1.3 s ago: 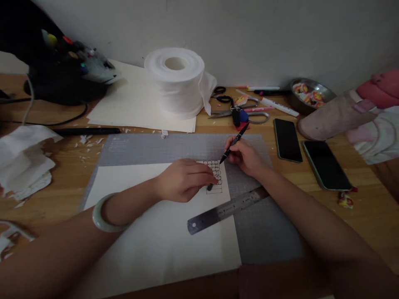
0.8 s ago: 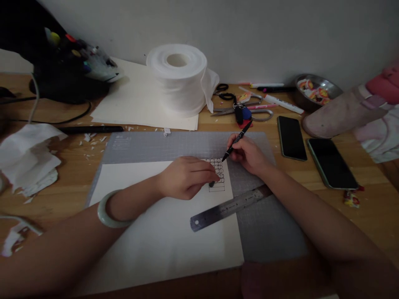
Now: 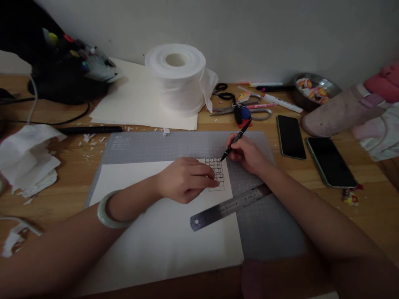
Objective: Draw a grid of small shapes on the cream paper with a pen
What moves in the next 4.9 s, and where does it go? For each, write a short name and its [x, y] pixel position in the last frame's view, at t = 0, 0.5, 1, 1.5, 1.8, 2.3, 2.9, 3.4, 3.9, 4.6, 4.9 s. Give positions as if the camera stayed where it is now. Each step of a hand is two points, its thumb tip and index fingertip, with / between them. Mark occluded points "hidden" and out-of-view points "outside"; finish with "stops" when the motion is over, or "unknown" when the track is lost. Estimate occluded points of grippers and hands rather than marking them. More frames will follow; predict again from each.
black pen: [236, 140] [236, 140] [299, 144] [239, 218] [238, 211] [231, 215] [232, 214] [235, 208] [244, 181] stops
right hand: [232, 146]/[230, 146] [232, 147]/[231, 146] [263, 161]/[261, 159] [224, 208]/[218, 209] [224, 203]/[220, 202] [218, 204]/[216, 203] [220, 204]/[218, 204] [224, 200]/[221, 201] [227, 185]/[224, 183] stops

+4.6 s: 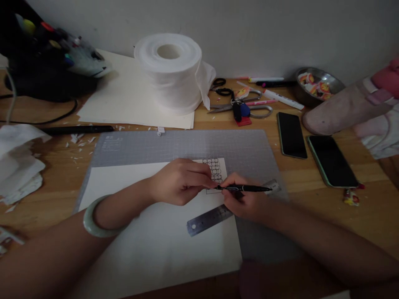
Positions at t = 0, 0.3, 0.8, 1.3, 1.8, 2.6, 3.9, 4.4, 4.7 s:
black pen: [243, 188] [245, 186] [245, 177] [226, 153] [222, 157] [224, 158] [234, 145] [237, 145] [241, 173]
black pen cap: hidden hidden hidden hidden hidden hidden [212, 185] [209, 183] [196, 156]
left hand: [204, 183]/[215, 191] [203, 183]/[215, 191] [205, 183]/[216, 191] [205, 184]/[216, 194] [203, 183]/[216, 192] [204, 183]/[216, 193] [207, 182]/[218, 185] [204, 177]/[213, 180] [190, 151]/[191, 147]
right hand: [226, 191]/[223, 190] [227, 191]/[224, 189] [227, 185]/[226, 184] [217, 164]/[217, 166] [213, 168]/[212, 170] [216, 169]/[215, 170] [231, 147]/[229, 147] [229, 151]/[229, 149] [216, 176]/[226, 178]

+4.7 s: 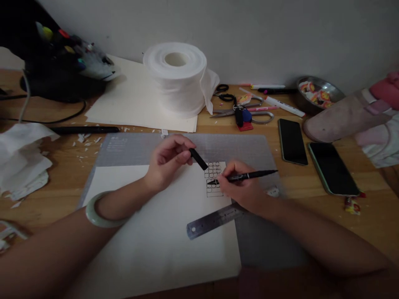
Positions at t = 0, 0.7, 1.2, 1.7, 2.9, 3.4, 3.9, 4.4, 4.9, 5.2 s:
black pen: [242, 177] [242, 186] [243, 188] [242, 188] [241, 187] [241, 187] [251, 158] stops
black pen cap: [199, 159] [205, 160] [207, 164] [207, 164] [207, 165] [208, 165] [214, 184] [214, 184] [214, 188] [214, 188]
left hand: [193, 154]/[194, 151] [200, 155]/[201, 152] [199, 159]/[205, 157] [200, 160]/[205, 159] [201, 161]/[207, 159] [201, 160]/[207, 160] [205, 178]/[218, 181] [207, 180]/[218, 182] [205, 182]/[219, 187] [205, 182]/[219, 186]
right hand: [217, 179]/[227, 182] [217, 180]/[230, 187] [216, 182]/[230, 189] [216, 183]/[229, 189] [215, 183]/[228, 188] [216, 184]/[230, 188] [234, 152]/[245, 158] [230, 155]/[241, 160] stops

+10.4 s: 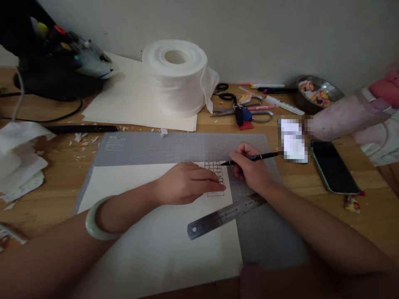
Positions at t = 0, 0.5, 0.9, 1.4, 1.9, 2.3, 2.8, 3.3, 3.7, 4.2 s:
black pen: [249, 159] [251, 159] [250, 159] [251, 159] [250, 159] [251, 158] [250, 160] [224, 150] [213, 154] [212, 155]
left hand: [207, 183]/[223, 189] [206, 183]/[222, 190] [206, 184]/[223, 190] [208, 185]/[222, 191] [207, 185]/[222, 190] [207, 185]/[222, 191] [205, 189]/[222, 195] [202, 190]/[221, 195] stops
right hand: [229, 153]/[240, 160] [229, 154]/[241, 161] [229, 154]/[240, 160] [229, 154]/[240, 160] [229, 153]/[240, 159] [228, 154]/[239, 160] [226, 156]/[238, 161] [209, 155]/[219, 159] [203, 164]/[211, 166] [202, 165]/[210, 167]

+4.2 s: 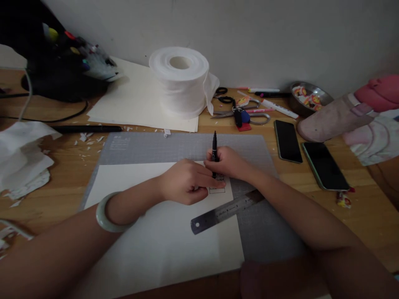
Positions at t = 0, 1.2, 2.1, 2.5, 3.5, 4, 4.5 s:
black pen: [214, 154] [218, 155] [252, 179] [251, 181] [250, 191] [245, 215] [234, 220]
right hand: [204, 164]/[212, 166] [210, 164]/[216, 165] [231, 178]/[238, 182] [231, 180]/[237, 184] [230, 189]/[236, 193] [228, 203]/[232, 212] [223, 206]/[228, 217]

